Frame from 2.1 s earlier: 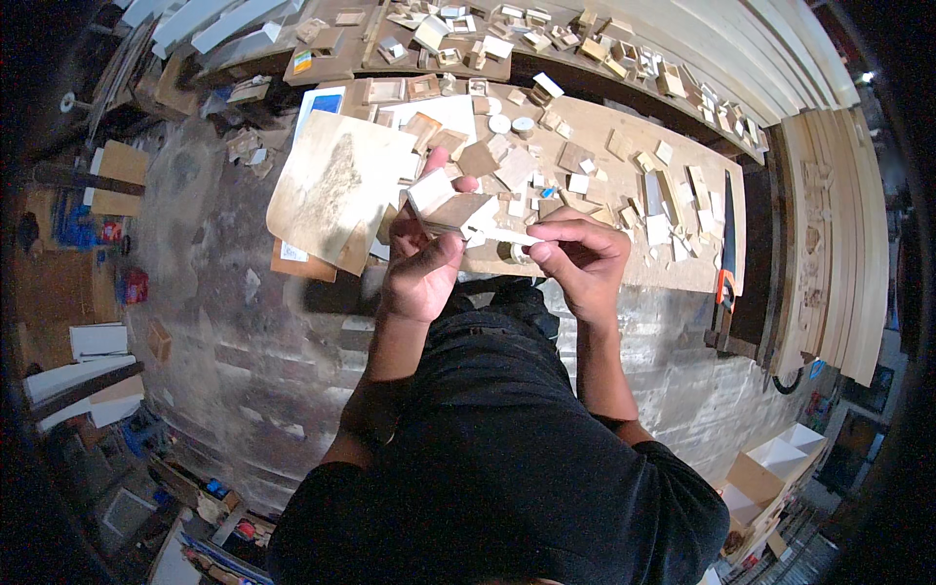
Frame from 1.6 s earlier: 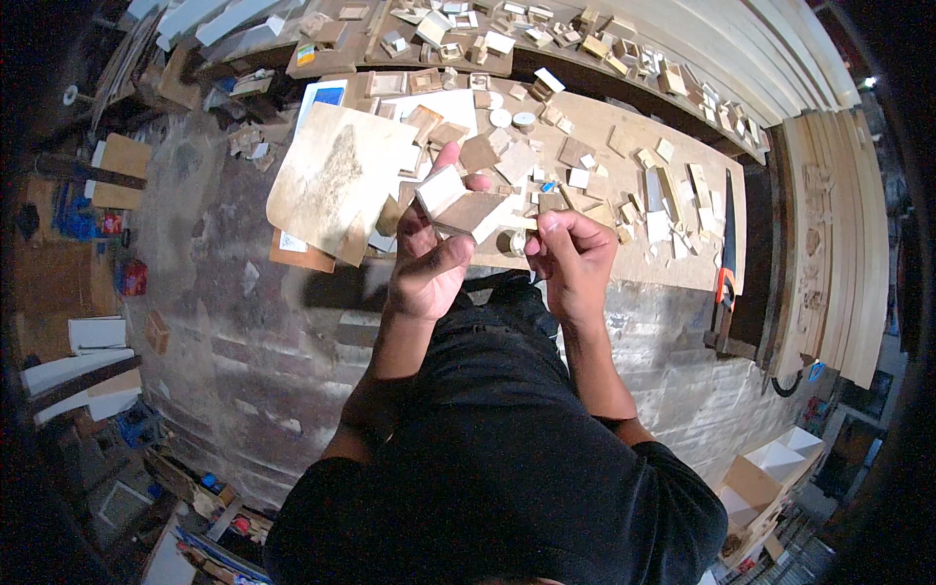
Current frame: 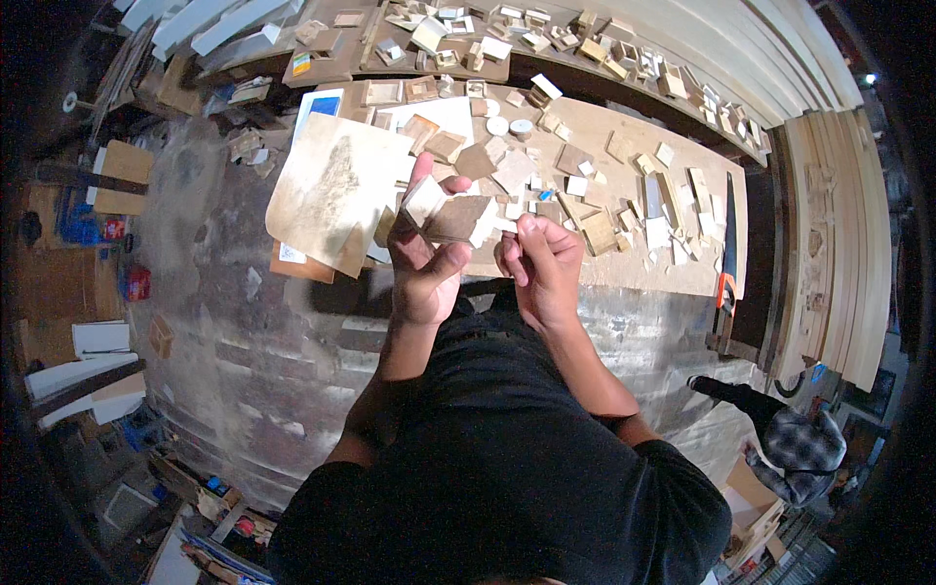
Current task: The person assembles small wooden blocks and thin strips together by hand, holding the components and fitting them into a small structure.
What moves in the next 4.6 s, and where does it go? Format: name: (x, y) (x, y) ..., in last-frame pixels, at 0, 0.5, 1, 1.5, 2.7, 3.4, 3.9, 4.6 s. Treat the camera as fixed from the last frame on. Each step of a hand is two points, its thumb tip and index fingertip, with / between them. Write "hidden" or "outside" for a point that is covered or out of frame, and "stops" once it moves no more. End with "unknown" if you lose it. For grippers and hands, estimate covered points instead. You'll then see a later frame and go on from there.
L-shaped wooden block assembly: (449, 214) (482, 205) (511, 196) (543, 196) (533, 217) (476, 239) (588, 216) (637, 205)
thin wooden glue stick: (502, 224) (541, 204) (566, 199) (578, 225) (565, 250) (527, 252) hidden hidden
small square plywood piece: (627, 219) (627, 219) (627, 219) (627, 219) (627, 219) (627, 219) (627, 219) (667, 206)
left hand: (468, 249)/(424, 162) (497, 242)/(458, 155) (528, 232)/(485, 151) (563, 235)/(521, 151) (548, 252)/(510, 167) (496, 252)/(444, 209) (606, 234)/(568, 186) (653, 222)/(616, 174)
right hand: (531, 215)/(516, 240) (566, 207)/(550, 226) (590, 209)/(574, 226) (605, 221)/(588, 236) (579, 256)/(577, 246) (528, 254)/(537, 247) (613, 252)/(621, 240) (674, 206)/(666, 200)

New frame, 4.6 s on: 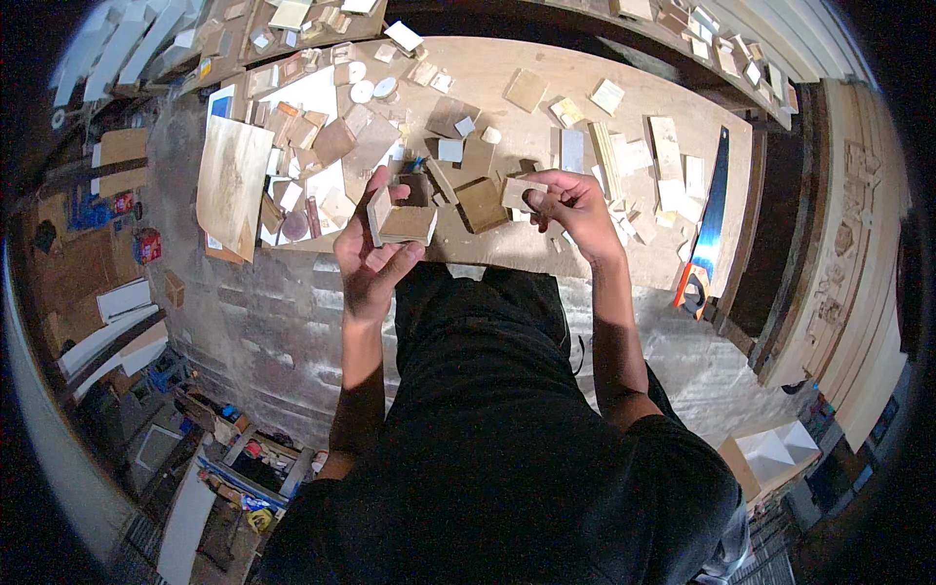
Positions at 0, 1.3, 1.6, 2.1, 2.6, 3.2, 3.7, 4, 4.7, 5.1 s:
L-shaped wooden block assembly: (399, 221) (368, 199) (364, 199) (401, 205) (406, 222) (441, 232) (456, 235) (460, 235) stops
small square plywood piece: (522, 195) (447, 198) (473, 200) (485, 207) (496, 214) (507, 225) (519, 223) (521, 226) (528, 222) (527, 219)
left hand: (418, 247)/(380, 177) (385, 228)/(355, 142) (381, 235)/(356, 140) (418, 241)/(398, 144) (423, 261)/(397, 166) (465, 275)/(428, 163) (482, 278)/(445, 156) (484, 274)/(447, 159) (494, 272)/(455, 160) (492, 268)/(454, 159)
right hand: (528, 196)/(521, 185) (460, 224)/(450, 178) (472, 216)/(478, 185) (487, 219)/(504, 174) (499, 234)/(527, 212) (502, 240)/(516, 198) (511, 236)/(528, 195) (514, 239)/(531, 198) (525, 234)/(537, 196) (523, 233)/(545, 186)

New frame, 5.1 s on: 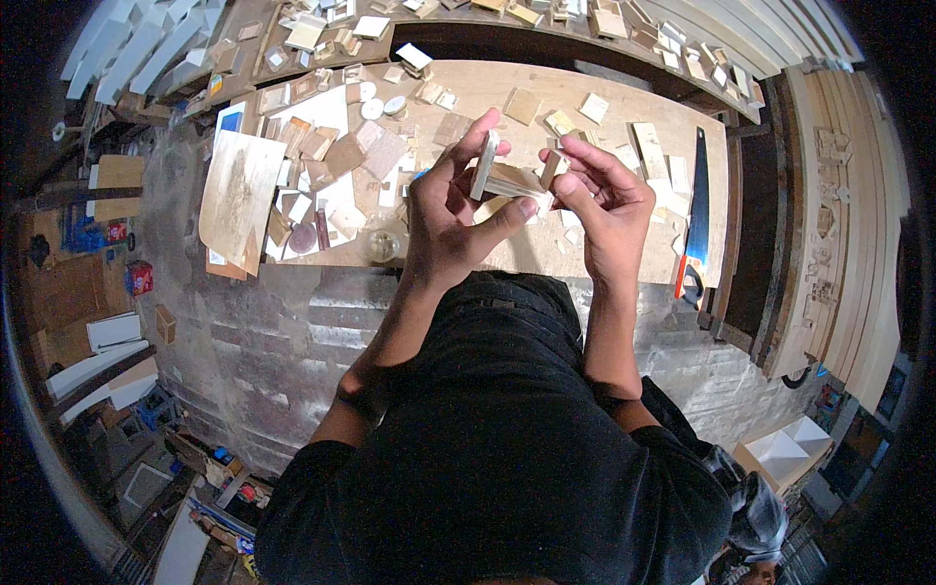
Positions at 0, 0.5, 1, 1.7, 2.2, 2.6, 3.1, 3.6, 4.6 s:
L-shaped wooden block assembly: (503, 177) (512, 181) (512, 187) (513, 182) (513, 183) (516, 178) (517, 175) (520, 171) (534, 149)
small square plywood piece: (553, 173) (565, 174) (573, 182) (567, 174) (564, 172) (567, 170) (565, 168) (568, 164) (584, 160)
left hand: (533, 204)/(490, 122) (541, 217)/(499, 124) (539, 223)/(475, 100) (541, 217)/(474, 104) (548, 215)/(476, 102) (546, 211)/(479, 107) (550, 207)/(480, 106) (550, 201)/(479, 106) (561, 189)/(468, 93)
right hand: (554, 178)/(566, 142) (554, 205)/(565, 166) (563, 206)/(575, 160) (563, 207)/(575, 164) (560, 202)/(571, 171) (566, 199)/(573, 171) (563, 197)/(573, 169) (565, 197)/(575, 167) (572, 191)/(584, 169)

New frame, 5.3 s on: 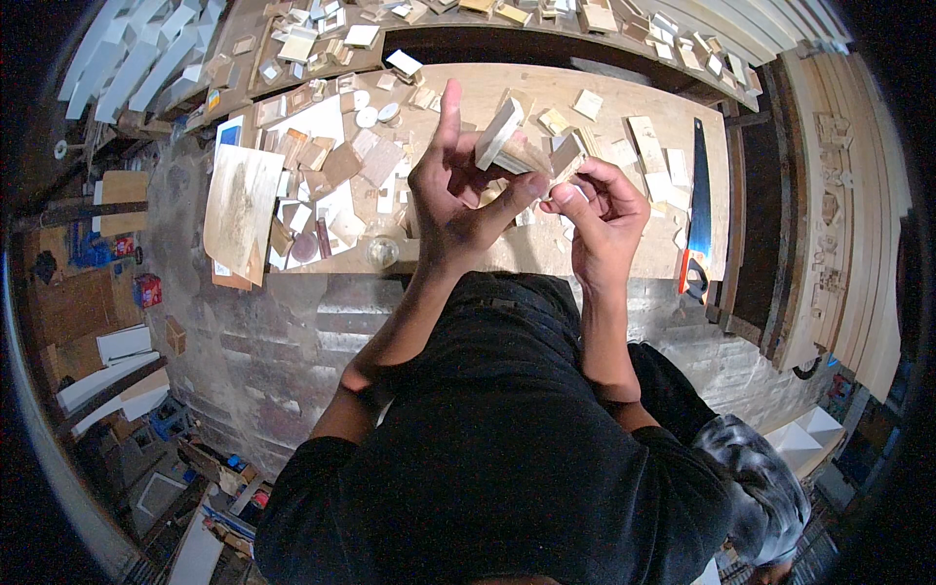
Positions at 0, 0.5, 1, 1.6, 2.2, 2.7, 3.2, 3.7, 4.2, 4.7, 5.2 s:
small square plywood piece: (566, 158) (566, 162) (569, 180) (564, 187) (562, 184) (565, 175) (562, 164) (568, 170) (566, 170) (569, 170) (573, 160)
left hand: (539, 181)/(447, 93) (538, 185)/(439, 95) (541, 184)/(477, 99) (536, 185)/(492, 115) (531, 186)/(495, 122) (532, 182)/(497, 116) (532, 169)/(481, 119) (540, 177)/(490, 126) (536, 178)/(487, 128) (538, 176)/(484, 124) (540, 179)/(461, 121)
right hand: (555, 189)/(568, 165) (557, 194)/(571, 163) (560, 193)/(566, 160) (559, 194)/(561, 171) (558, 189)/(561, 168) (558, 182)/(560, 162) (544, 204)/(600, 117) (547, 198)/(583, 130) (543, 198)/(580, 130) (549, 192)/(582, 128) (548, 191)/(589, 116)

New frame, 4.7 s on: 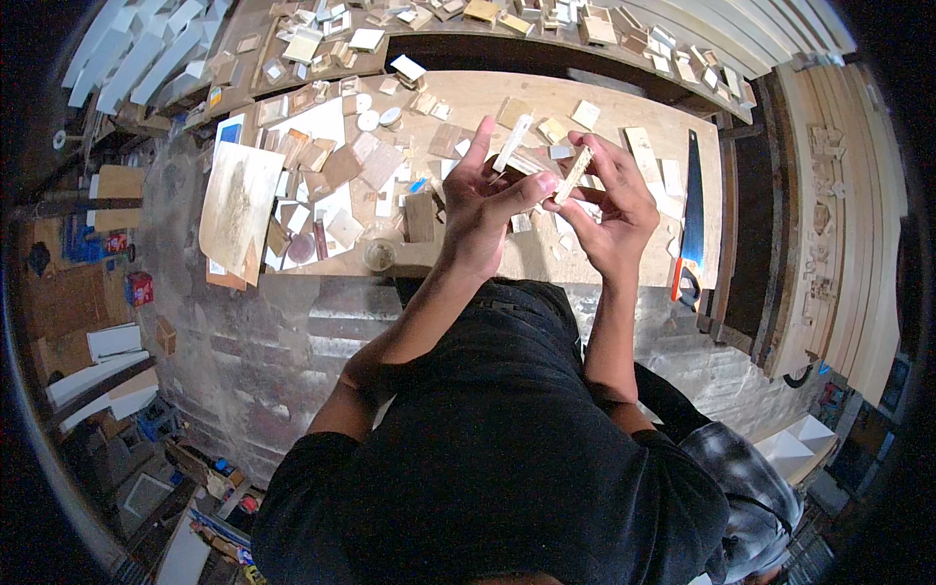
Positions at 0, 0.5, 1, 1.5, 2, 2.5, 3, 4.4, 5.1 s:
small square plywood piece: (572, 174) (576, 164) (576, 170) (572, 172) (573, 171) (577, 170) (577, 169) (577, 172) (586, 160)
left hand: (542, 178)/(489, 129) (545, 181)/(467, 125) (546, 182)/(479, 128) (547, 179)/(486, 128) (547, 180)/(490, 130) (549, 181)/(491, 129) (548, 174)/(490, 124) (550, 180)/(495, 127) (559, 187)/(472, 108)
right hand: (552, 195)/(586, 134) (551, 194)/(592, 122) (554, 190)/(581, 130) (552, 191)/(582, 130) (551, 190)/(582, 131) (556, 190)/(586, 131) (557, 189)/(588, 133) (552, 194)/(588, 131) (574, 189)/(586, 162)

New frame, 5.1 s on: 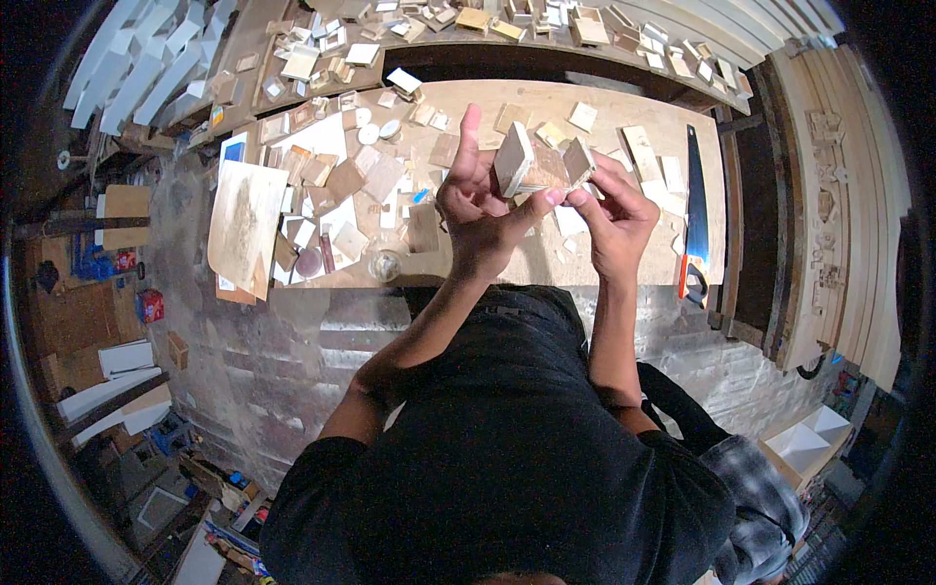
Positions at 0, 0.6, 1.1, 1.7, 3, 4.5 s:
L-shaped wooden block assembly: (529, 165) (521, 160) (533, 176) (548, 189) (562, 194) (555, 191)
small square plywood piece: (579, 162) (563, 181) (562, 213) (574, 229) stops
left hand: (552, 191)/(465, 117) (542, 188)/(477, 126) (524, 208)/(512, 152) (539, 223)/(519, 164) (547, 213)/(536, 151) (532, 211)/(534, 161)
right hand: (570, 192)/(579, 165) (564, 200)/(580, 165) (554, 246)/(564, 142) (557, 252)/(552, 167) (557, 261)/(566, 160) (554, 252)/(560, 158)

